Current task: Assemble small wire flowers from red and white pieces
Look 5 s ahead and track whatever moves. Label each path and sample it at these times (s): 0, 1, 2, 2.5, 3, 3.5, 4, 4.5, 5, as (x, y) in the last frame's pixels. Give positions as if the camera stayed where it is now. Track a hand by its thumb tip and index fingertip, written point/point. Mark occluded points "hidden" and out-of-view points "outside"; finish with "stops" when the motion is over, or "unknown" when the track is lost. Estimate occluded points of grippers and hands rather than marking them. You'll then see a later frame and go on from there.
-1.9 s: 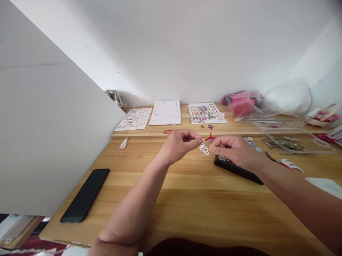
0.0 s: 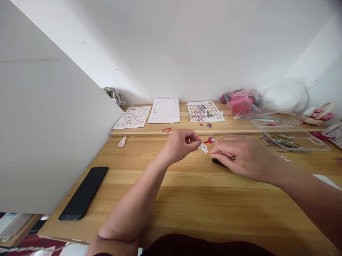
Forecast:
wire flower sprig with red and white petals: (206, 142) (205, 135) (202, 134) (204, 136) (207, 136) (203, 141) (196, 147) (193, 149) (194, 149)
left hand: (202, 143)/(200, 145) (203, 136)/(198, 138) (201, 134)/(198, 138) (202, 138)/(200, 140) (200, 137)/(200, 137) (198, 147)/(195, 146) (192, 147)/(191, 150) (191, 147)/(190, 151) (193, 148)/(191, 153)
right hand: (215, 153)/(214, 159) (206, 143)/(206, 145) (206, 141)/(203, 127) (203, 138)/(204, 137) (204, 137)/(208, 141) (201, 141)/(206, 148) (194, 147)/(198, 153) (197, 145)/(195, 150) (197, 145)/(196, 152)

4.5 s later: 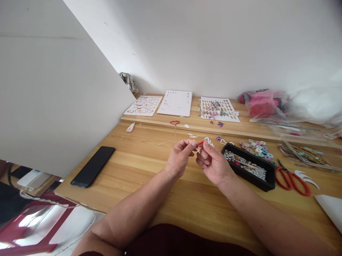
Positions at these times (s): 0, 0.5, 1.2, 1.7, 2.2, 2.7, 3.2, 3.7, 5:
right hand: (204, 141)/(200, 146) (204, 142)/(202, 149) (203, 141)/(203, 148) (199, 144)/(203, 150) (200, 143)/(203, 149) (199, 144)/(204, 151) (199, 144)/(202, 150) (194, 150)/(195, 154) (208, 148)/(204, 148)

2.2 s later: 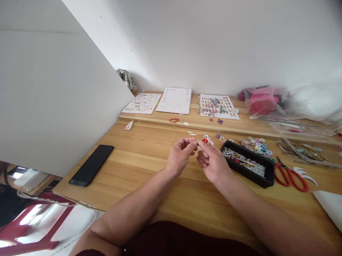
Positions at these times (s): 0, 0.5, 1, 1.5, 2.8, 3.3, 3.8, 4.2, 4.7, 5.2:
wire flower sprig with red and white petals: (202, 142) (201, 142) (200, 143) (196, 140) (200, 148) (203, 149) (198, 143) (203, 151) (205, 153) (197, 141)
left hand: (198, 142)/(196, 142) (198, 140)/(195, 143) (197, 140)/(195, 143) (194, 138)/(191, 141) (200, 144)/(195, 147) (200, 146)/(198, 149) (197, 139)/(193, 143) (203, 148)/(197, 151) (204, 150)/(199, 152) (196, 138)/(192, 141)
right hand: (199, 141)/(203, 147) (198, 142)/(203, 149) (198, 142)/(201, 148) (193, 148)/(195, 152) (207, 146)/(203, 146) (203, 146)/(204, 147) (202, 148)/(201, 150) (208, 144)/(206, 143) (207, 142)/(209, 144) (193, 154)/(196, 159)

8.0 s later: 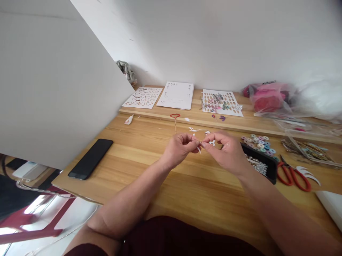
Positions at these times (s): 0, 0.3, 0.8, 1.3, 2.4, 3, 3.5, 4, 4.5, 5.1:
wire flower sprig with red and white petals: (201, 144) (201, 146) (200, 146) (200, 143) (203, 147) (197, 137) (197, 140) (205, 154) (199, 139) (204, 151)
left hand: (203, 141)/(199, 144) (202, 143)/(198, 146) (203, 143)/(198, 147) (202, 141)/(197, 144) (204, 143)/(199, 146) (196, 135)/(194, 139) (198, 137)/(193, 139) (205, 151)/(201, 152) (198, 136)/(195, 141) (205, 148)/(200, 150)
right hand: (203, 142)/(204, 145) (201, 144)/(204, 147) (200, 144)/(204, 147) (205, 143)/(204, 143) (207, 145)/(208, 149) (200, 142)/(204, 140) (201, 148)/(198, 148) (208, 142)/(208, 143) (197, 146)/(199, 149) (209, 140)/(209, 142)

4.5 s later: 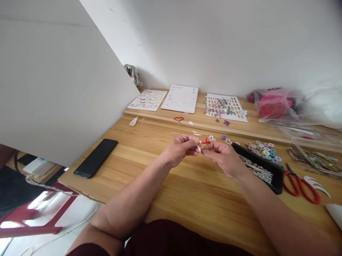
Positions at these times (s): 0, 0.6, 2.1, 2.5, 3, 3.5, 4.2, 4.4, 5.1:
wire flower sprig with red and white petals: (203, 143) (208, 156) (209, 153) (200, 143) (210, 160) (201, 142) (208, 154) (205, 147) (210, 158)
left hand: (202, 141)/(199, 145) (208, 153)/(203, 155) (208, 151)/(205, 153) (201, 141)/(197, 143) (211, 157)/(206, 158) (202, 139)/(197, 142) (208, 151)/(203, 153) (204, 144)/(201, 146) (212, 156)/(205, 157)
right hand: (200, 150)/(203, 153) (213, 144)/(213, 146) (208, 149)/(210, 150) (199, 151)/(200, 155) (211, 146)/(212, 148) (201, 155)/(204, 159) (208, 144)/(210, 146) (201, 150)/(205, 153) (211, 144)/(212, 146)

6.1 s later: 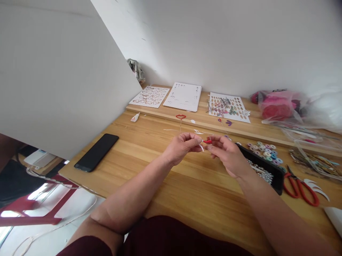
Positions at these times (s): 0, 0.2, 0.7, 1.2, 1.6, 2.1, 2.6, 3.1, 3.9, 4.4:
wire flower sprig with red and white petals: (205, 142) (203, 140) (206, 142) (205, 141) (202, 143) (205, 153) (210, 158) (207, 143) (207, 143) (209, 145)
left hand: (205, 139)/(201, 142) (203, 137)/(198, 139) (207, 140)/(201, 142) (205, 139)/(201, 142) (200, 142)/(200, 143) (203, 151)/(201, 153) (212, 155)/(206, 156) (206, 140)/(203, 142) (206, 140)/(205, 143) (210, 143)/(209, 146)
right hand: (206, 145)/(207, 139) (209, 141)/(215, 133) (202, 145)/(208, 135) (204, 144)/(208, 135) (203, 147)/(202, 141) (210, 147)/(205, 142) (214, 145)/(211, 142) (204, 152)/(203, 146) (207, 146)/(211, 135) (204, 146)/(207, 134)

